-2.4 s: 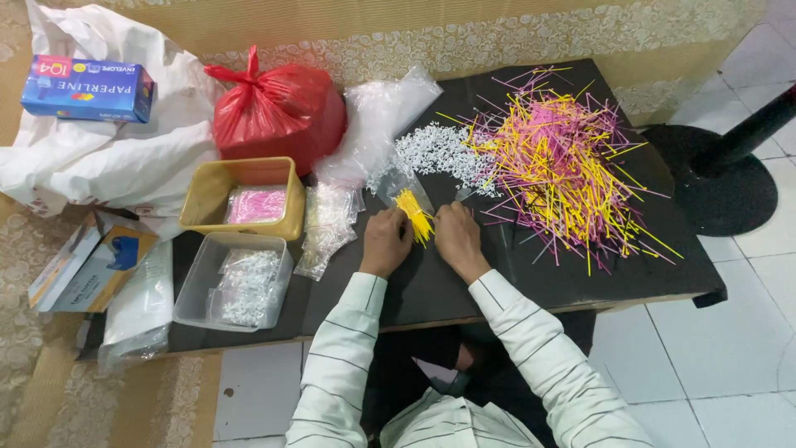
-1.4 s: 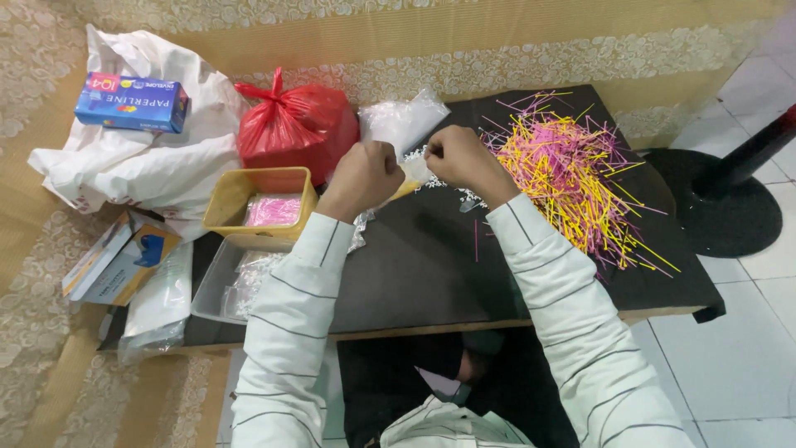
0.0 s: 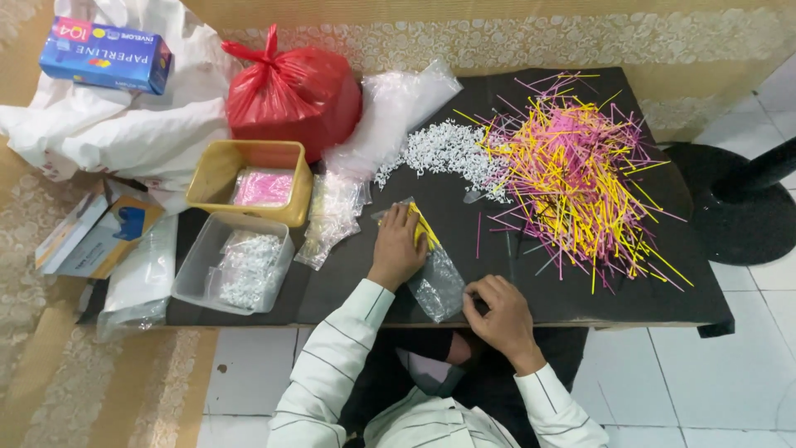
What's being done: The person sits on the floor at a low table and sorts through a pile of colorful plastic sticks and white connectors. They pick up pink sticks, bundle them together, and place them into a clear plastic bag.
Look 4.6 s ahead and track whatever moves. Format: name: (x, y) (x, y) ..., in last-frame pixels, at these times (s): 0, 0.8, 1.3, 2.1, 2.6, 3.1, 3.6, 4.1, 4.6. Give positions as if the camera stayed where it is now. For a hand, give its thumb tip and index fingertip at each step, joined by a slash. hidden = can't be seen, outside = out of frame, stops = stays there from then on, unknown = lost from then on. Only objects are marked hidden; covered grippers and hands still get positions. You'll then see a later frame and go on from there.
clear plastic bag of yellow sticks: (427, 253) (400, 240) (401, 246) (402, 256) (407, 260) (406, 243) (260, 170) (275, 180) (266, 191)
left hand: (425, 238)/(419, 218) (393, 259)/(384, 231) (383, 306)/(399, 271) (395, 289)/(404, 289) (393, 273)/(374, 246) (398, 263)/(362, 223) (250, 174)/(240, 157) (284, 174)/(264, 156) (496, 242)/(485, 228)
right hand: (464, 295)/(465, 295) (407, 250)/(408, 214) (433, 248)/(422, 215) (450, 309)/(436, 252) (414, 275)/(425, 238) (426, 234)/(422, 255) (290, 175)/(294, 160) (364, 209)/(364, 200) (526, 240)/(530, 230)

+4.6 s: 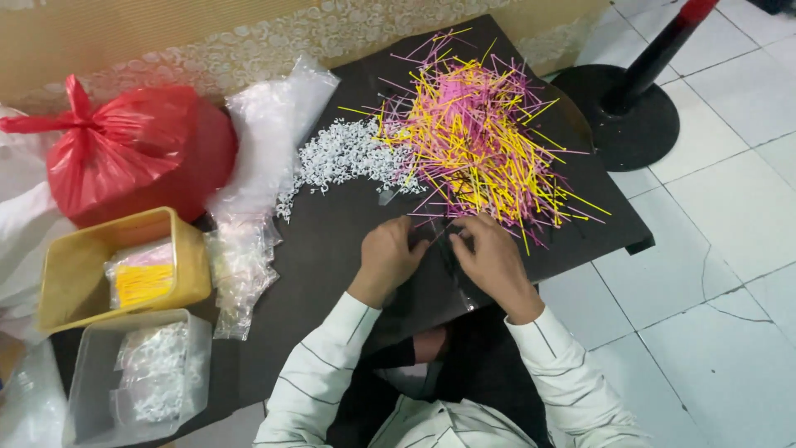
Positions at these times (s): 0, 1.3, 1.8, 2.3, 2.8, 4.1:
small bunch of pink sticks: hidden (428, 210) (379, 230) (341, 222) (268, 229) (313, 231)
left hand: (424, 244)/(409, 233) (430, 215)/(430, 216) (433, 225)/(415, 186) (383, 189)/(383, 189) (324, 173)/(330, 172) (364, 194)/(372, 191)
right hand: (451, 237)/(452, 224) (468, 209)/(462, 203) (459, 180)/(451, 173) (402, 179)/(395, 174) (365, 189)/(362, 186) (365, 186)/(361, 180)

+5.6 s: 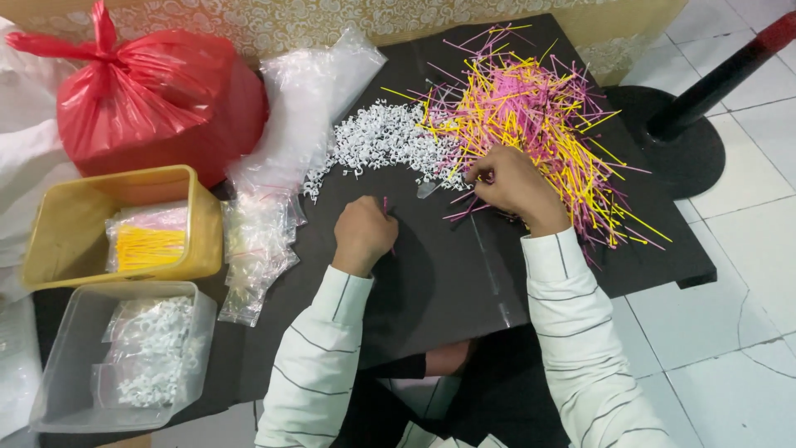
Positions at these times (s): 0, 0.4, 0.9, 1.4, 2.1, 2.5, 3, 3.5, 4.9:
left hand: (382, 220)/(380, 222) (387, 206)/(364, 204) (392, 194)/(380, 193) (462, 196)/(455, 190) (452, 151)/(466, 168) (431, 151)/(443, 155) (430, 156)/(441, 157) (427, 157)/(437, 158) (459, 174)/(461, 163)
right hand: (478, 185)/(471, 181) (477, 207)/(470, 206) (476, 182)/(474, 176) (449, 170)/(446, 155) (462, 162)/(463, 153) (493, 182)/(491, 179) (495, 178)/(497, 182) (495, 158)/(499, 159) (461, 184)/(456, 181)

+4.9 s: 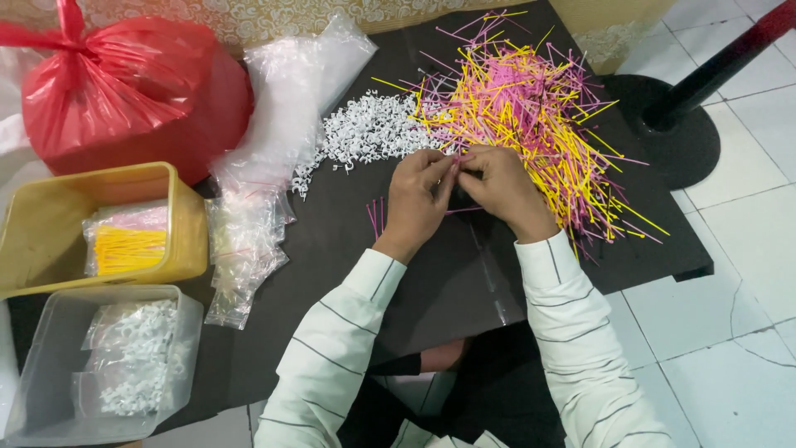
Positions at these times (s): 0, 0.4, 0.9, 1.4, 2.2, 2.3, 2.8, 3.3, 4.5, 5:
bundle of pink sticks: hidden hidden hidden hidden hidden hidden (528, 124) (497, 140) (472, 154) (467, 150)
left hand: (454, 168)/(457, 156) (410, 146)/(424, 145) (464, 156)/(477, 154) (497, 155)/(508, 151) (485, 158)/(499, 153) (484, 157)/(496, 153) (456, 141)/(467, 137) (490, 149)/(491, 155) (458, 132)/(477, 133) (448, 128)/(463, 130)
right hand: (457, 178)/(451, 175) (436, 164)/(433, 158) (519, 166)/(515, 156) (551, 149)/(524, 133) (528, 140)/(526, 132) (528, 137)/(524, 129) (521, 140)/(521, 139) (498, 146)/(498, 142) (523, 140)/(503, 121) (497, 173)/(494, 177)

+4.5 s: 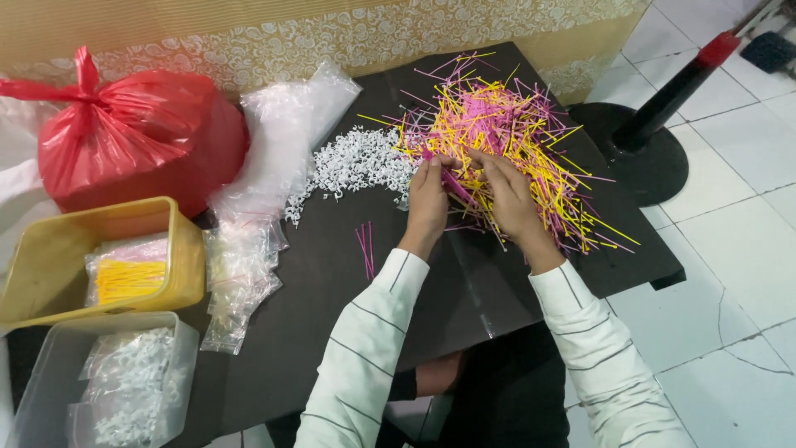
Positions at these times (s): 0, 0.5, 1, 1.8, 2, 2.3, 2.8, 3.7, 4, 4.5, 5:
bundle of pink sticks: (448, 179) (443, 175) (428, 170) (341, 206) (325, 199) (318, 197) (319, 203) (323, 208) (311, 204) (351, 225) (324, 208)
left hand: (433, 160)/(450, 160) (425, 157)/(438, 158) (421, 150)/(434, 154) (354, 182)/(366, 190) (319, 175)/(330, 176) (308, 178)/(320, 177) (316, 185)/(328, 184) (320, 189)/(332, 189) (305, 182)/(317, 185) (370, 208)/(383, 216) (334, 183)/(353, 187)
right hand: (488, 163)/(470, 148) (468, 194)/(465, 197) (487, 184)/(498, 156) (375, 187)/(355, 177) (371, 216)/(365, 202) (355, 222)/(354, 214) (344, 223)/(343, 213) (350, 220)/(350, 215) (370, 200)/(371, 201) (379, 202)/(369, 192) (365, 191)/(353, 177)

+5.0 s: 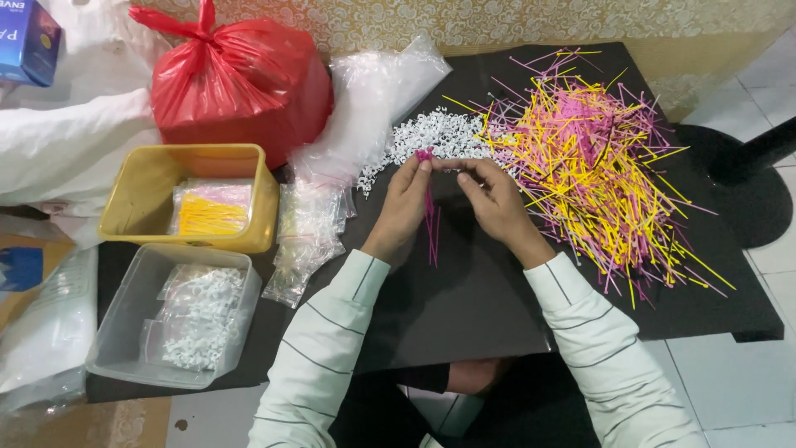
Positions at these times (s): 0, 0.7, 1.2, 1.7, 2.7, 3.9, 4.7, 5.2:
small bunch of pink sticks: (434, 240) (434, 240) (434, 240) (443, 231) (458, 221) stops
bundle of pink sticks: (427, 182) (448, 214) (445, 227) (450, 226) (462, 219) stops
left hand: (426, 159)/(443, 167) (426, 172)/(430, 170) (415, 202)/(414, 201) (436, 199)/(430, 191) (537, 186)/(540, 181) (531, 216)/(531, 213) (587, 146)/(584, 140) (546, 120)/(557, 117)
right hand: (454, 173)/(444, 156) (448, 213)/(449, 221) (453, 226)/(455, 224) (452, 214)/(451, 208) (630, 188)/(624, 182) (556, 173)/(556, 177) (586, 164)/(576, 158) (588, 164)/(587, 162)

